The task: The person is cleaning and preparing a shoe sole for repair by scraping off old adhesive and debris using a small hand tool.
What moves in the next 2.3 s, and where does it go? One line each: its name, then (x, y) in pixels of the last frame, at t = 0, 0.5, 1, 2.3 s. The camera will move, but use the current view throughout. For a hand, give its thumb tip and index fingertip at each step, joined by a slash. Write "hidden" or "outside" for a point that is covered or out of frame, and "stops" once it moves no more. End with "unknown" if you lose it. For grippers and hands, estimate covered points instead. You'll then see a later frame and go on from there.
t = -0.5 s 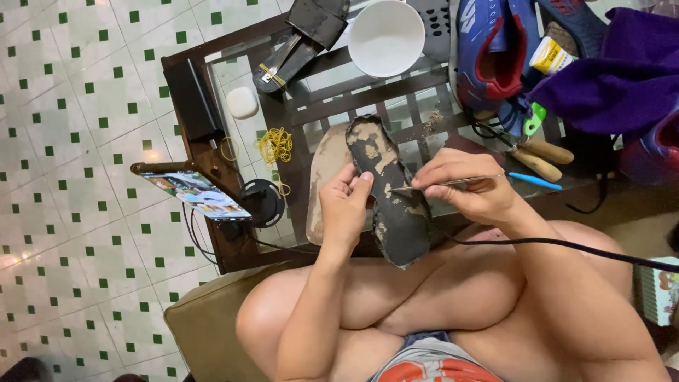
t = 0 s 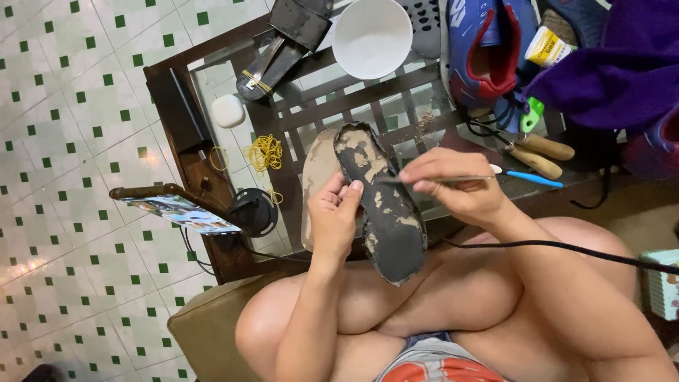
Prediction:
thin metal scraping tool: (437, 179) (440, 176) (436, 186) (428, 199)
right hand: (412, 183)/(405, 182) (416, 178)/(408, 178) (411, 189)/(405, 189) (403, 197)/(398, 195)

